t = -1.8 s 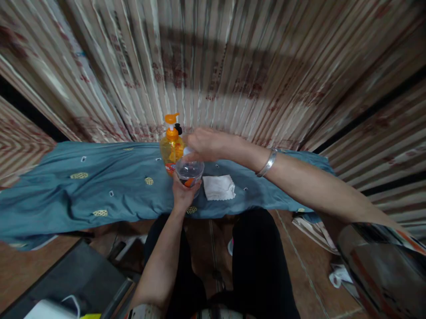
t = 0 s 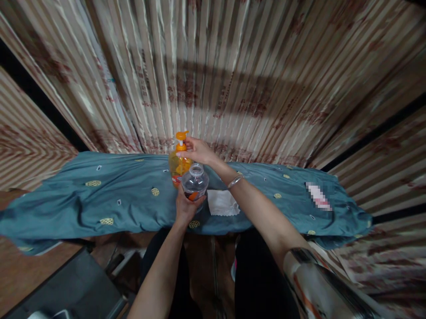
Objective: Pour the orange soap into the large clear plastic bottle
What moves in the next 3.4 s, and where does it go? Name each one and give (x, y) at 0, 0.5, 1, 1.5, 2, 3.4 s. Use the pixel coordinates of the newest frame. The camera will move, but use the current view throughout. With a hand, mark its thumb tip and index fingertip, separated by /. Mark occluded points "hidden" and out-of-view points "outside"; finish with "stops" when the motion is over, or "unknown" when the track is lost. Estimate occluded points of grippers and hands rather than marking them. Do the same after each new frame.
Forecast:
orange soap bottle: (179, 163) (203, 166) (230, 169) (229, 178) stops
orange pump with tube: (182, 144) (211, 143) (244, 142) (243, 154) (240, 159) (239, 157)
left hand: (196, 185)/(190, 179) (196, 185)/(190, 179) (194, 179)/(187, 174) (215, 203)/(193, 176) (228, 183)/(221, 171) (231, 192)/(216, 175)

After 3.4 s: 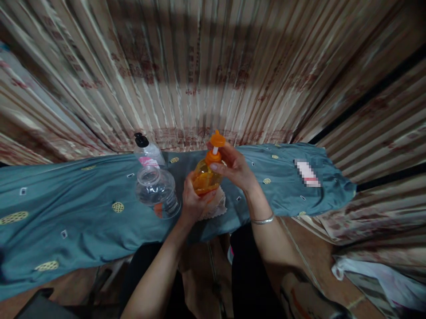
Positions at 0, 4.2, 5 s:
orange pump with tube: (215, 152) hidden outside
left hand: (214, 190)/(194, 172) (208, 185)/(201, 173) (207, 184)/(200, 173)

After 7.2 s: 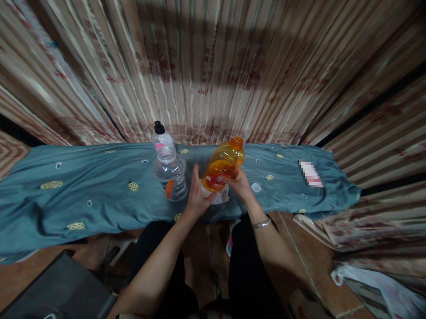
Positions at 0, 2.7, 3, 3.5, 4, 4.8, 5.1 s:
large clear plastic bottle: (171, 175) (168, 170) (169, 171) (157, 172) (162, 173) (173, 179) (173, 181)
orange soap bottle: (223, 165) (222, 176) (222, 176) (214, 168) (215, 170) stops
left hand: (219, 191)/(197, 164) (148, 185)/(164, 178) (146, 183)/(168, 176) (135, 188)/(159, 178) (136, 194)/(160, 181) (143, 192)/(153, 189) (141, 193)/(148, 190)
right hand: (214, 179)/(219, 166) (137, 196)/(190, 129) (213, 174)/(254, 147) (201, 173)/(220, 148) (203, 184)/(214, 165) (207, 182)/(220, 166) (205, 183)/(219, 165)

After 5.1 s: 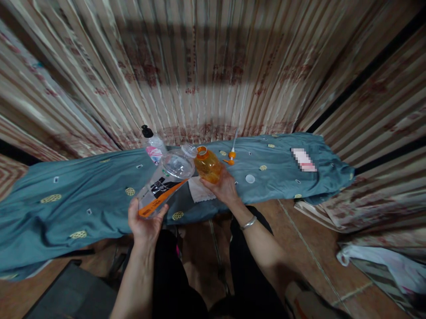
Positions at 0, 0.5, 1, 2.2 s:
large clear plastic bottle: (166, 182) (163, 185) (162, 183) (153, 185)
left hand: (136, 197)/(143, 193) (133, 199)/(139, 192) (137, 202)/(134, 192) (138, 201)/(131, 196)

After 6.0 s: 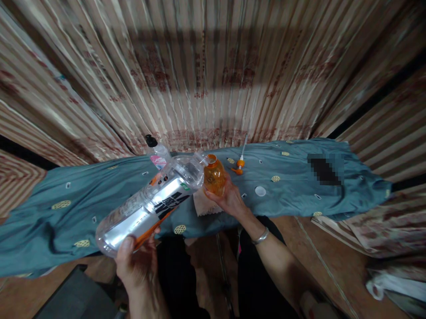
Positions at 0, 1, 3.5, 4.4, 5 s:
left hand: (139, 229)/(130, 227) (138, 221)/(127, 219) (136, 218)/(128, 212) stops

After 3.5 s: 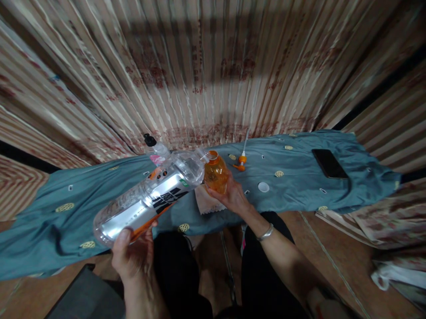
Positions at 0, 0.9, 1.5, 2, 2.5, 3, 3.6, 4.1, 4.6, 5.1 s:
left hand: (137, 220)/(129, 214) (137, 220)/(130, 214) (139, 221)/(129, 213) (143, 221)/(127, 207) (142, 222)/(127, 208) (143, 222)/(123, 204) (141, 222)/(107, 201) (141, 223)/(108, 200) (143, 224)/(127, 212) (140, 226)/(128, 213)

